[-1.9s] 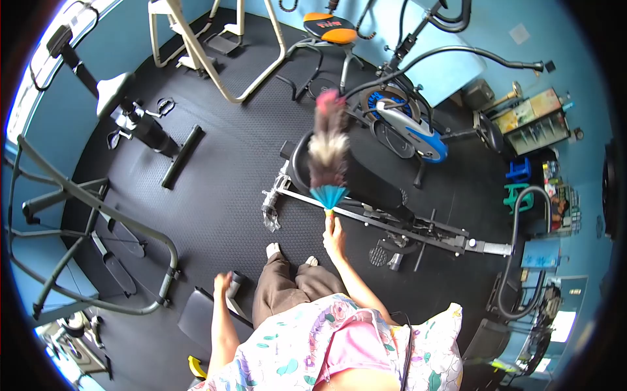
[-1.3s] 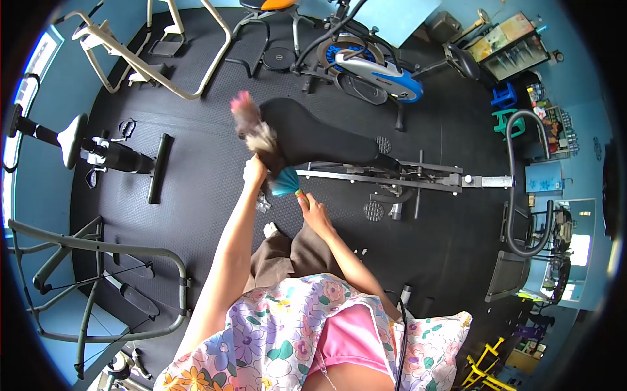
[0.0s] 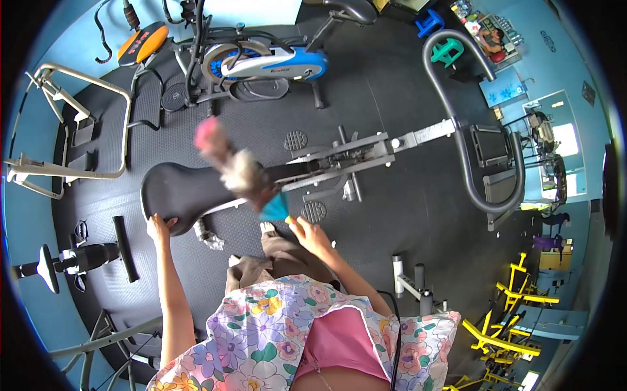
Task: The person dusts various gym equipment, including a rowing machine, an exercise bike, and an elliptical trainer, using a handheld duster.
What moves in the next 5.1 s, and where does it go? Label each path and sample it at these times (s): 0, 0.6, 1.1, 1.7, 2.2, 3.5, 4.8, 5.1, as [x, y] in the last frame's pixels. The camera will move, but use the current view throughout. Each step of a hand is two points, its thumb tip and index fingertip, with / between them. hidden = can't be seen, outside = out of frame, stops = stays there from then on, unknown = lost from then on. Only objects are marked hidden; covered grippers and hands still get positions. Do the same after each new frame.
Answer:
feather duster with blue collar: [247, 179] [280, 183] [285, 185] [299, 164] [199, 202] [346, 175] [356, 183] [317, 203]
left hand: [175, 221]/[158, 221] [176, 219]/[159, 220] [174, 219]/[158, 218] [175, 219]/[158, 220] [173, 219]/[159, 221] [292, 181]/[283, 162] [297, 175]/[283, 162] [297, 174]/[284, 162]
right hand: [293, 226]/[298, 225] [314, 224]/[318, 226] [320, 226]/[322, 226] [319, 212]/[320, 215] [253, 226]/[257, 221] [368, 222]/[366, 219] [370, 229]/[367, 233] [336, 259]/[330, 261]

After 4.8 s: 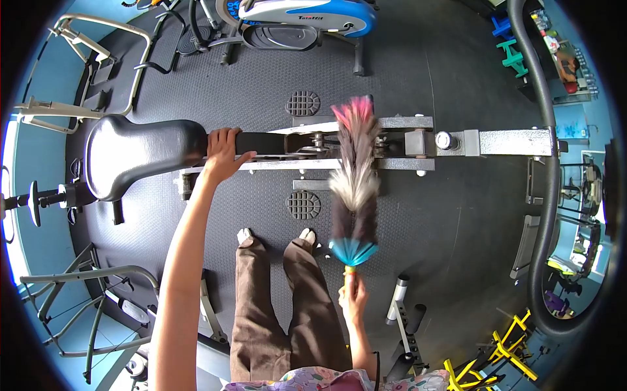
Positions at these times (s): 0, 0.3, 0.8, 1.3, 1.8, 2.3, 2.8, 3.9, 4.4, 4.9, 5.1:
feather duster with blue collar: [355, 191] [264, 211] [230, 192] [250, 135] [250, 116] [236, 106] [263, 114] [358, 174] [384, 195] [382, 189] [427, 162]
left hand: [253, 154]/[236, 130] [251, 152]/[237, 130] [237, 156]/[248, 123] [245, 145]/[262, 130] [204, 151]/[209, 136] [185, 104]/[177, 101] [238, 72]/[249, 57] [252, 156]/[262, 131] stops
right hand: [349, 277]/[345, 276] [254, 317]/[249, 312] [166, 264]/[157, 254] [189, 180]/[178, 168] [203, 131]/[190, 124] [176, 106]/[171, 102] [218, 112]/[209, 110] [335, 242]/[331, 244] [355, 267]/[346, 273] [376, 276]/[368, 284] [422, 241]/[411, 252]

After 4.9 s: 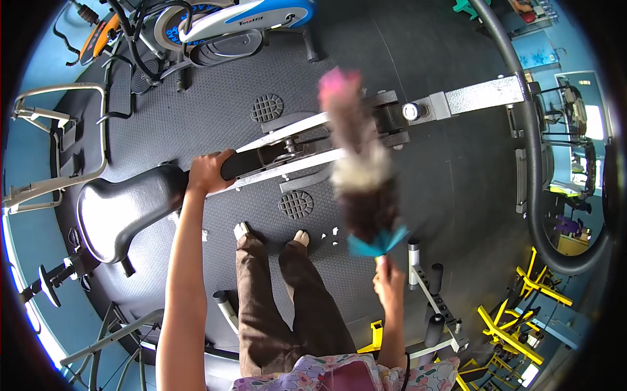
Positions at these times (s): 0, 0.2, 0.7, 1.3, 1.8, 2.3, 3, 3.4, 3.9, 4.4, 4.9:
feather duster with blue collar: [363, 174] [400, 136] [413, 175] [374, 174] [367, 211] [267, 237] [262, 207] [260, 213] [245, 225] [259, 231] [261, 194]
left hand: [231, 179]/[232, 155] [231, 178]/[233, 155] [231, 178]/[233, 154] [232, 178]/[234, 154] [232, 179]/[233, 154] [234, 179]/[233, 156] [245, 182]/[232, 155] stops
right hand: [380, 258]/[376, 266] [415, 213]/[408, 226] [415, 250]/[411, 256] [383, 251]/[384, 253] [360, 274]/[358, 277] [297, 279]/[301, 280] [270, 250]/[272, 256] [262, 258]/[260, 264] [251, 272]/[251, 276] [267, 272]/[272, 275] [272, 218]/[279, 221]

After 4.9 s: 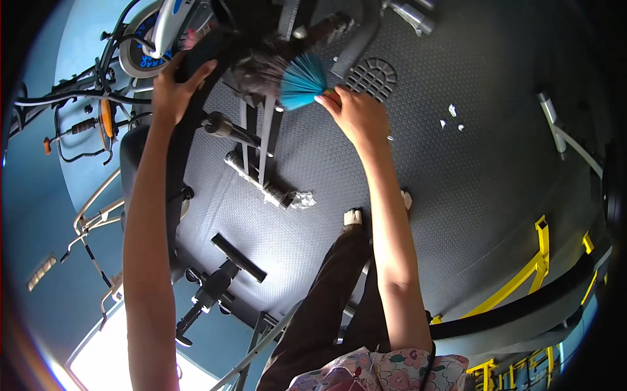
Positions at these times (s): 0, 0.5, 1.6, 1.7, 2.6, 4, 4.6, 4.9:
feather duster with blue collar: [274, 76] [276, 83] [262, 152] [265, 149] hidden [253, 201] [245, 168] [242, 169]
right hand: [318, 99]/[339, 100] [318, 128]/[333, 134] [297, 184]/[310, 189] [299, 184]/[312, 189] unknown

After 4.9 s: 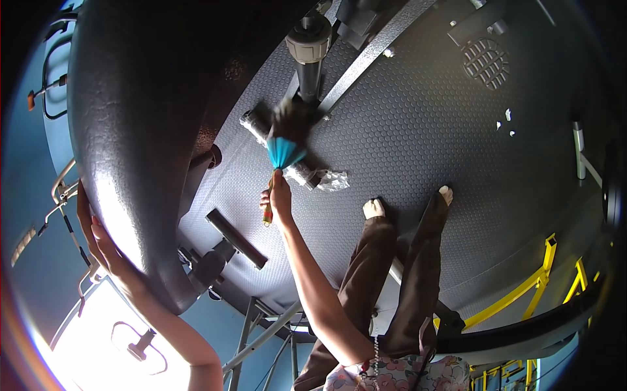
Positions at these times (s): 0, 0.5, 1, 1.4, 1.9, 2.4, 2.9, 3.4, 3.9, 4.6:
feather duster with blue collar: [289, 130] [285, 138] [288, 156] [342, 171] [336, 95] [323, 139] [380, 123] [496, 98] [505, 101] [511, 138]
right hand: [278, 170]/[269, 188] [269, 181]/[262, 195] [283, 203]/[272, 221] [356, 269]/[348, 288] [348, 139]/[340, 173] [341, 173]/[342, 205] [414, 211]/[410, 237] [506, 231]/[499, 229] [533, 214]/[527, 213] [540, 210]/[537, 212]

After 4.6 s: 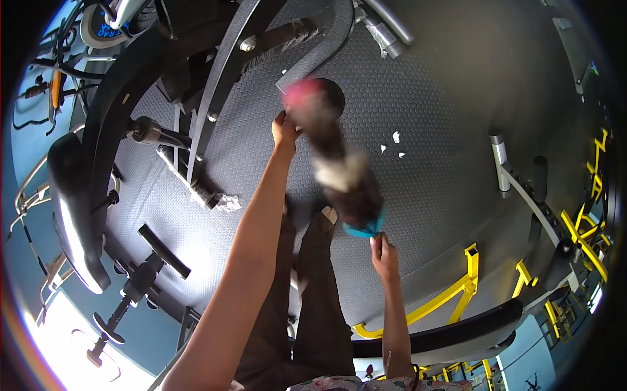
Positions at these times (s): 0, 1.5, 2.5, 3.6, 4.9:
feather duster with blue collar: [342, 171] [322, 171] [350, 166] [351, 146] [351, 137]
round black exercise machine pedal: [328, 100] [327, 105] hidden [306, 113] [307, 114]
right hand: [375, 238]/[378, 239] [365, 249]/[368, 258] [383, 249]/[388, 254] [388, 227]/[395, 236] [380, 224]/[383, 231]

